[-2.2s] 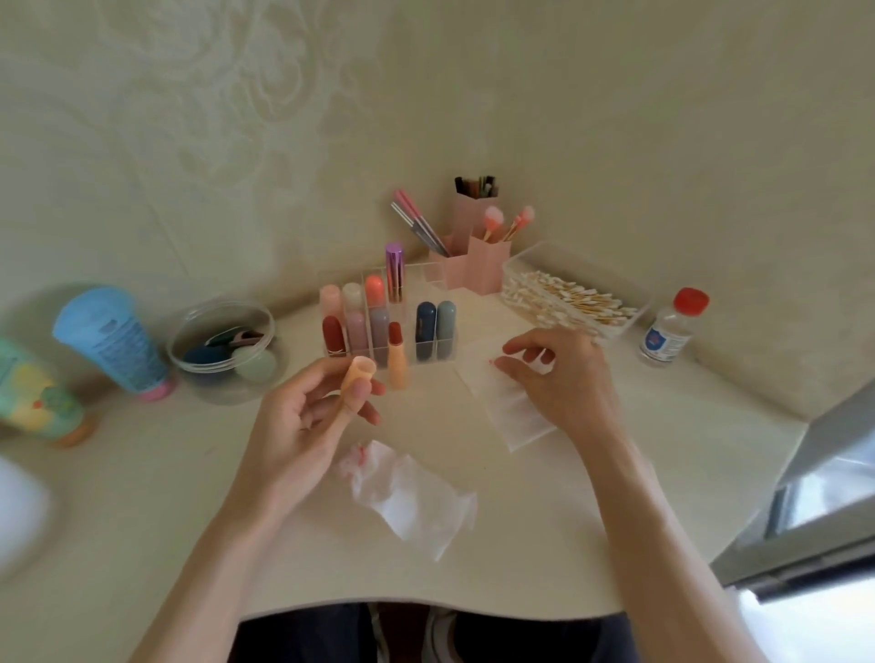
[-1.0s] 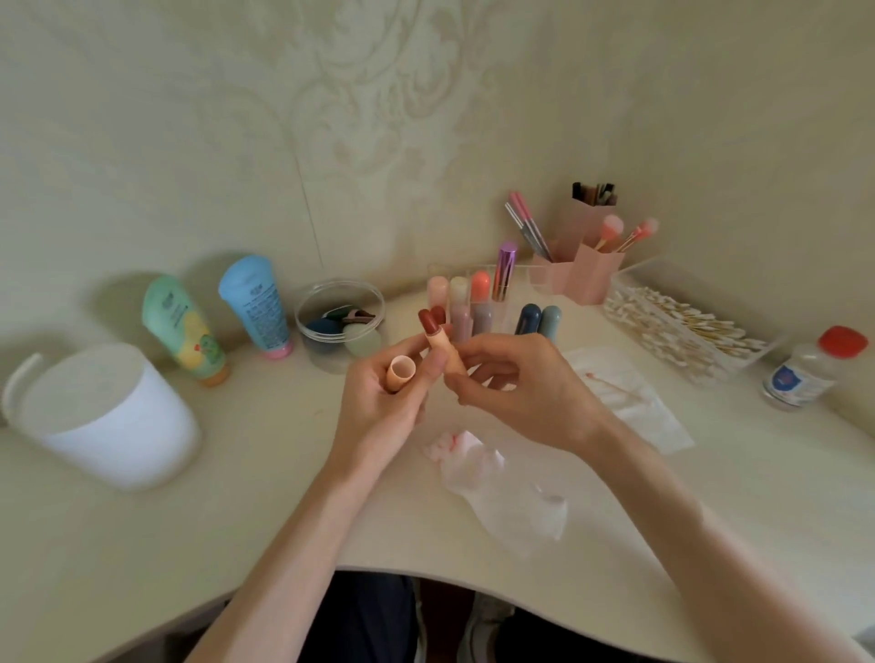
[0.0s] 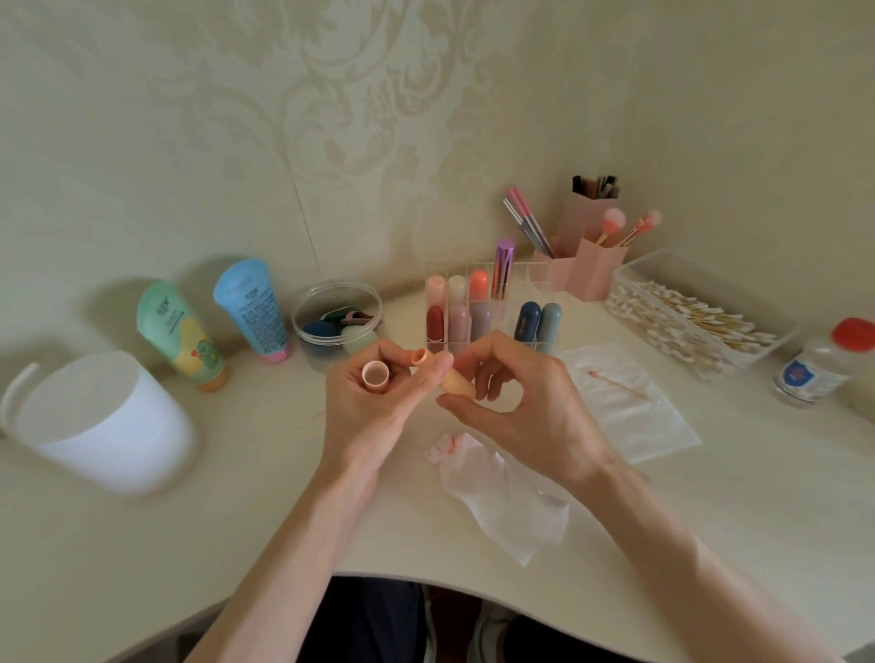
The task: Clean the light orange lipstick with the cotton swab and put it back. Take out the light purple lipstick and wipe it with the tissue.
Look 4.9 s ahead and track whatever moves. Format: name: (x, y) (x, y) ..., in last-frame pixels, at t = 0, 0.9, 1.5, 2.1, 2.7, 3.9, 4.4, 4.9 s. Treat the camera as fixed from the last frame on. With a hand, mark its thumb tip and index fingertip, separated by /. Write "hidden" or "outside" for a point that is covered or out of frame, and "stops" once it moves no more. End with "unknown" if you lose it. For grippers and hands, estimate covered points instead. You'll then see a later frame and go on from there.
light orange lipstick: (450, 377) (474, 356) (483, 362) (511, 322) (506, 345) (511, 335) stops
light orange lipstick cap: (376, 375) (426, 354) (456, 337) (509, 296) (505, 316) stops
light purple lipstick: (480, 334) (480, 334) (480, 334) hidden hidden (472, 366) (478, 355) (465, 357)
light purple lipstick cap: (481, 313) (481, 313) (481, 313) (481, 313) (481, 313) (432, 338) (404, 378) (407, 385)
left hand: (449, 358)/(426, 374) (446, 360)/(434, 342) (469, 357)/(451, 331) (512, 311)/(505, 280) (509, 334)/(498, 304) (444, 339)/(436, 324) (411, 395)/(420, 361) (453, 368)/(453, 343)
right hand: (449, 401)/(463, 376) (480, 365)/(477, 338) (474, 374)/(479, 351) (529, 367)/(518, 347) (529, 357)/(522, 349) (477, 376)/(475, 365) (479, 370)/(482, 355) (469, 379)/(470, 357)

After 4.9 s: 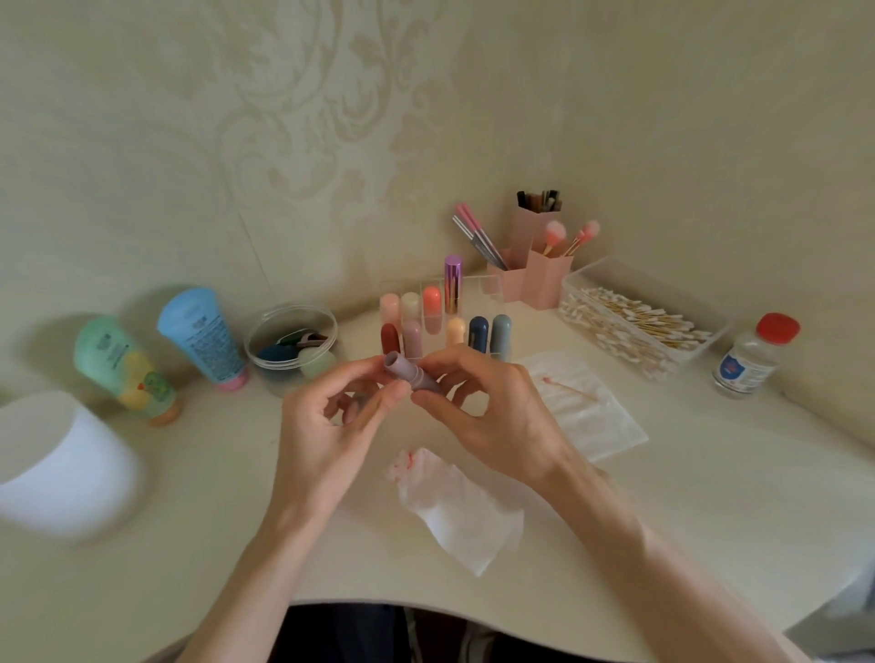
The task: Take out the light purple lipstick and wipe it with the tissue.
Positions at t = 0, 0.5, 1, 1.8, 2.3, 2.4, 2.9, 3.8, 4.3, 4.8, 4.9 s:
light purple lipstick: (414, 373) (399, 375) (393, 377) (388, 378) (371, 372) (377, 373) (414, 380) (416, 374) (399, 368) (412, 368) (413, 372)
crumpled stained white tissue: (458, 509) (458, 509) (458, 509) (458, 509) (445, 492) (455, 478) (476, 447) (457, 416) (435, 398) (430, 406) (431, 410)
left hand: (402, 385)/(400, 360) (388, 380)/(390, 362) (381, 376)/(392, 367) (410, 395)/(411, 392) (391, 391)/(397, 392) (401, 394)/(401, 391) (421, 405)/(432, 393) (408, 399)/(413, 397) (406, 393)/(402, 385) (416, 410)/(401, 406) (418, 417)/(400, 411)
right hand: (422, 394)/(421, 372) (418, 384)/(411, 373) (423, 382)/(419, 393) (426, 377)/(407, 413) (434, 456)/(439, 449) (441, 428)/(440, 432) (441, 398)/(442, 399) (436, 371)/(436, 374) (425, 373)/(407, 373) (409, 386)/(403, 398) (409, 391)/(404, 402)

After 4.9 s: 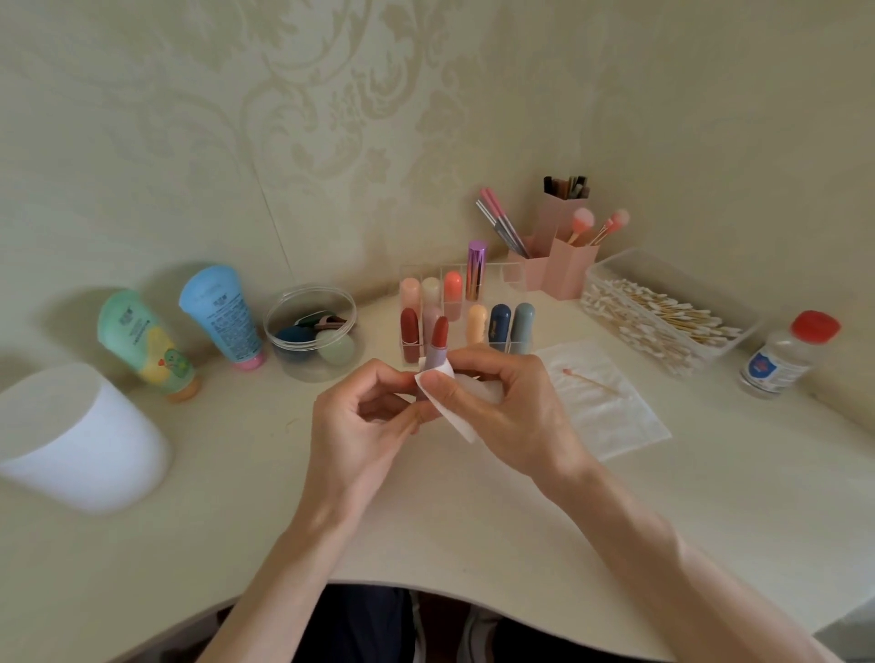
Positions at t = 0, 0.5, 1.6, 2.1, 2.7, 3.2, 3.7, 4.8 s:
light purple lipstick: (436, 358) (453, 342) (445, 348) (450, 343) (448, 346) (440, 350) (433, 353) (444, 348)
crumpled stained white tissue: (455, 396) (464, 382) (465, 384) (467, 379) (468, 382) (461, 389) (455, 391) (464, 384)
left hand: (440, 403)/(421, 397) (434, 391)/(436, 376) (421, 374)/(445, 385) (430, 378)/(444, 371) (434, 391)/(436, 380) (440, 404)/(427, 390) (440, 398)/(422, 391) (429, 386)/(440, 380)
right hand: (431, 377)/(426, 388) (450, 352)/(442, 380) (444, 351)/(439, 376) (446, 353)/(441, 370) (437, 357)/(452, 385) (428, 360)/(434, 383) (425, 361)/(443, 391) (439, 358)/(442, 383)

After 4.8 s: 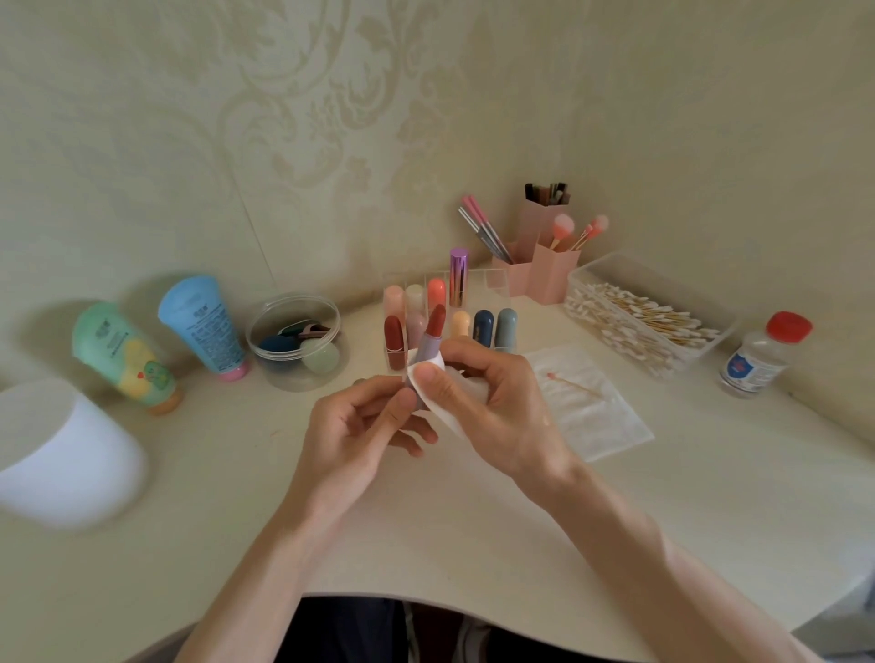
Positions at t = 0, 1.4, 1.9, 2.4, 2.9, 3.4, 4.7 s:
light purple lipstick: (425, 355) (422, 358) (421, 377) (439, 373) (447, 367) (444, 364) (430, 355)
crumpled stained white tissue: (443, 391) (441, 398) (461, 393) (535, 415) (537, 419) (535, 418) (422, 430)
left hand: (411, 394)/(423, 387) (421, 406)/(414, 401) (421, 415)/(429, 412) (447, 405)/(445, 396) (459, 386)/(444, 363) (456, 388)/(431, 357) (368, 412)/(368, 393)
right hand: (420, 365)/(423, 390) (411, 369)/(432, 399) (438, 370)/(434, 381) (483, 380)/(487, 386) (485, 388)/(484, 394) (485, 391)/(484, 398) (404, 411)/(397, 388)

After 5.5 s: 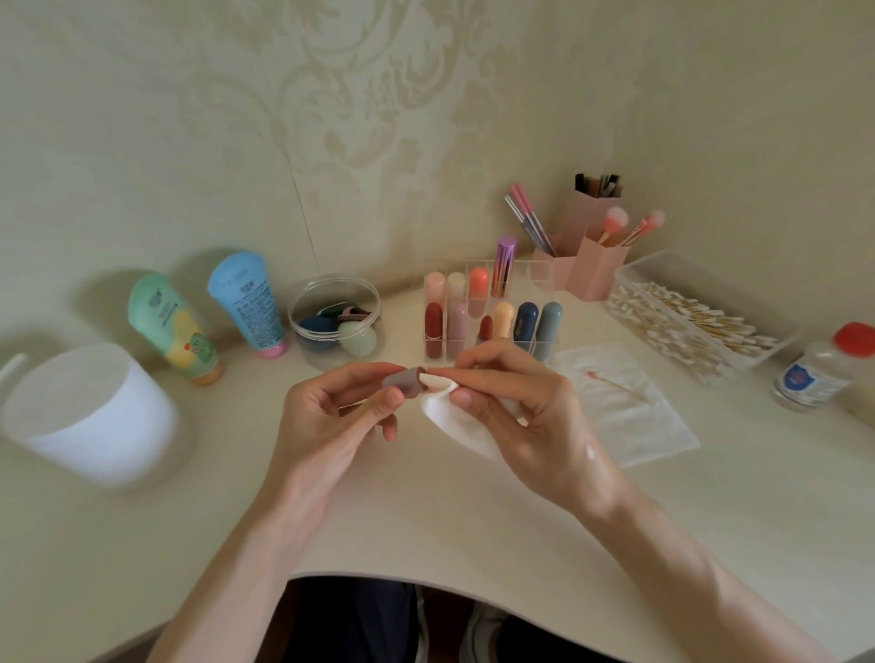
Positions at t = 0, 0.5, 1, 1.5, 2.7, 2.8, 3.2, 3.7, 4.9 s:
light purple lipstick cap: (403, 383) (413, 388) (423, 392) stops
crumpled stained white tissue: (463, 417) (460, 427) (463, 426) (471, 418) (475, 416) stops
left hand: (401, 390)/(404, 373) (415, 403)/(412, 384) (399, 371)/(428, 390) (419, 400)/(426, 376) (414, 385)/(428, 374) (403, 380)/(426, 397) (406, 373)/(429, 387) (404, 381)/(423, 396) (405, 377)/(424, 413)
right hand: (461, 388)/(436, 365) (440, 406)/(444, 380) (442, 404)/(448, 392) stops

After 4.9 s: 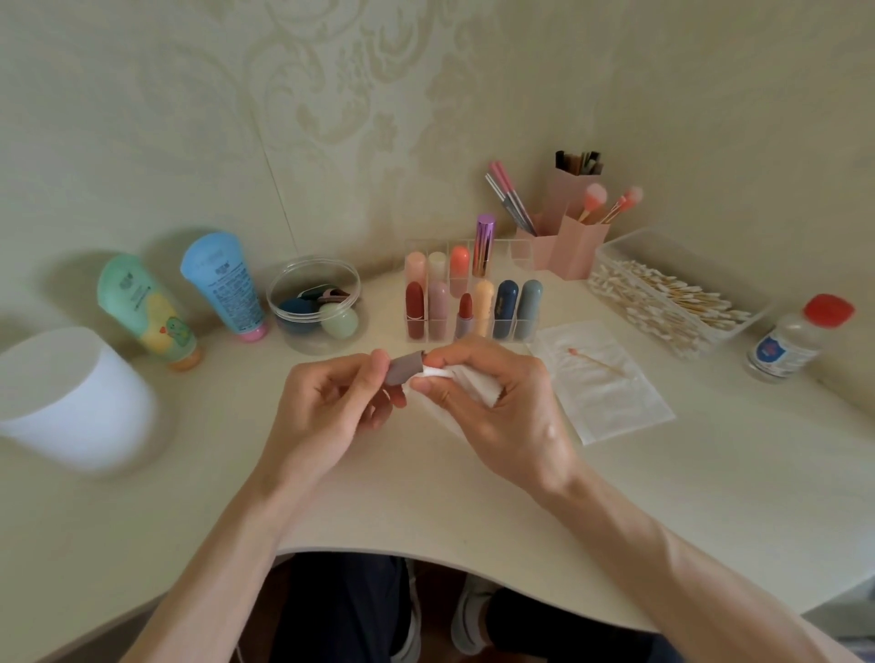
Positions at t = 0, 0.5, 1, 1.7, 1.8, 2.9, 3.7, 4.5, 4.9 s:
light purple lipstick cap: (405, 366) (404, 367) (401, 366) (404, 369) (400, 366) (414, 389) (409, 382) (409, 383) (398, 368)
crumpled stained white tissue: (459, 388) (457, 391) (458, 392) (459, 389) (458, 389) (465, 394) (464, 393) (465, 392) (483, 401)
left hand: (383, 355)/(404, 391) (398, 379)/(408, 362) (394, 374)/(411, 359) (391, 364)/(413, 357) (397, 375)/(407, 354) (406, 397)/(403, 378) (408, 399)/(402, 373) (409, 396)/(410, 375) (395, 379)/(396, 355)
right hand: (424, 379)/(425, 371) (424, 380)/(427, 367) (423, 382)/(425, 367) (421, 382)/(423, 367) (420, 382)/(422, 366) (436, 378)/(433, 386) (436, 376)/(434, 382) (435, 376)/(433, 383) (453, 385)/(459, 403)

